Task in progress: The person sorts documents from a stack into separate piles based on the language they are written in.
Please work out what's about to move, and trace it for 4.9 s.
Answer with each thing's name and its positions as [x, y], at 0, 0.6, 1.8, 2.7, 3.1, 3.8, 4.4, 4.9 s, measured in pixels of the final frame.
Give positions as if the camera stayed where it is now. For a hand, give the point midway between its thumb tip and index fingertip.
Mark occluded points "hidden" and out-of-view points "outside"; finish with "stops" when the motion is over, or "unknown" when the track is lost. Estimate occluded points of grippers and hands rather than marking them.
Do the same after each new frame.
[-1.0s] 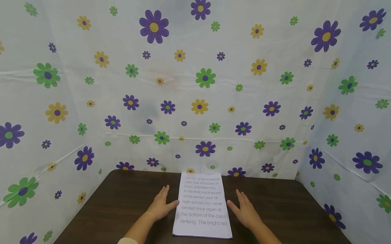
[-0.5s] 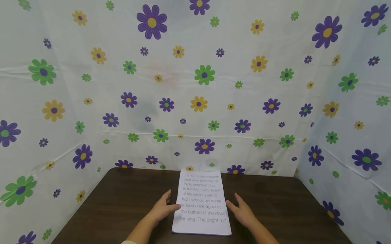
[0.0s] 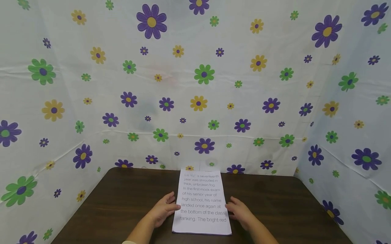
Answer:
white printed sheet of paper: [201, 198] [202, 201] [203, 197] [202, 189] [203, 186] [202, 179] [194, 176] [177, 176]
left hand: [175, 202] [178, 205] [177, 206] [177, 198] [177, 194] [175, 186] [166, 183] [148, 182]
right hand: [229, 204] [226, 210] [227, 208] [228, 200] [230, 196] [230, 188] [221, 185] [204, 185]

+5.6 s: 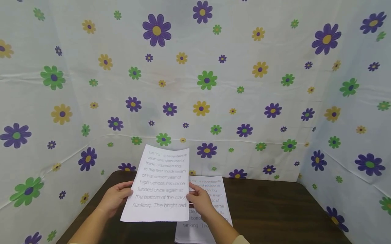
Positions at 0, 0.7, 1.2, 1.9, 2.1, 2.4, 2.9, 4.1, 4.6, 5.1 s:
white printed sheet of paper: [161, 182] [152, 191] [149, 199] [150, 202] stops
left hand: [131, 189] [122, 197] [119, 205] [121, 206] [122, 206] [122, 204] [120, 200] [159, 189] [171, 190] [178, 197]
right hand: [187, 192] [177, 201] [172, 207] [171, 211] [170, 212] [171, 212] [172, 209] [198, 193] [213, 192] [227, 196]

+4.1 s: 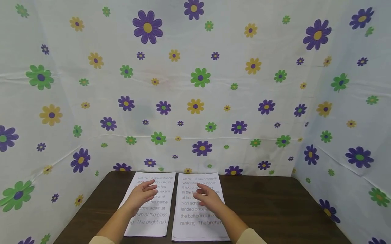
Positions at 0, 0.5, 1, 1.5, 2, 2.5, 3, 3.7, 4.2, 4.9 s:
white printed sheet of paper: [200, 203] [200, 203] [200, 203] [200, 203] [200, 203] [203, 203] [204, 203] [204, 196] [203, 191] [202, 186]
left hand: [155, 188] [166, 189] [174, 196] [177, 201] [178, 203] [179, 206] [180, 208] [181, 207] [179, 201] [177, 195]
right hand: [194, 191] [208, 190] [223, 193] [228, 198] [229, 201] [228, 205] [228, 209] [229, 204] [227, 200] [227, 193]

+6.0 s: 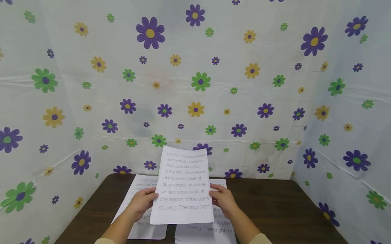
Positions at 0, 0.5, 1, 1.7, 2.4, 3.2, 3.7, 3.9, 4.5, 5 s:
white printed sheet of paper: [184, 184] [172, 184] [163, 185] [152, 189] [147, 196] [147, 203] [148, 205] stops
left hand: [157, 194] [145, 194] [135, 195] [123, 198] [118, 204] [119, 209] [120, 209] [120, 208] [118, 204] [126, 195]
right hand: [209, 190] [198, 189] [190, 191] [178, 196] [171, 203] [170, 209] [170, 210] [170, 210] [169, 209] [172, 203]

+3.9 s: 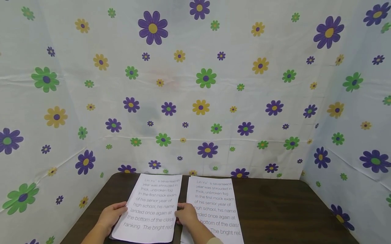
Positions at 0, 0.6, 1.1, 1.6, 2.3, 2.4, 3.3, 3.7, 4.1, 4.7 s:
white printed sheet of paper: [211, 208] [211, 208] [211, 208] [211, 208] [211, 208] [211, 208] [211, 208] [211, 208] [219, 220] [220, 215]
left hand: [124, 208] [122, 205] [130, 196] [148, 192] [168, 193] [170, 193] [179, 203] [183, 208] [188, 209] [189, 210]
right hand: [175, 211] [174, 211] [177, 204] [186, 198] [205, 195] [207, 196] [228, 201] [237, 208] [240, 214] [239, 213]

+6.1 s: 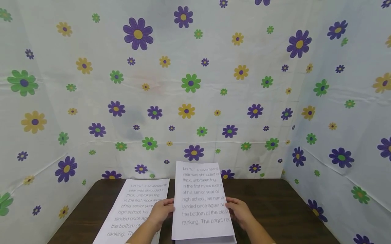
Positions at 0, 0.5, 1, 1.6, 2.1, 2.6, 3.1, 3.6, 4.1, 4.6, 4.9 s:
white printed sheet of paper: [200, 199] [198, 195] [192, 192] [176, 189] [160, 191] [146, 195] [138, 199] [137, 206] [138, 209] stops
left hand: [174, 206] [170, 202] [164, 198] [146, 197] [130, 200] [115, 201] [105, 206] [105, 211] [106, 214] stops
right hand: [225, 204] [223, 198] [219, 195] [203, 191] [189, 192] [175, 196] [165, 202] [163, 209] [163, 212] [162, 215] [162, 216]

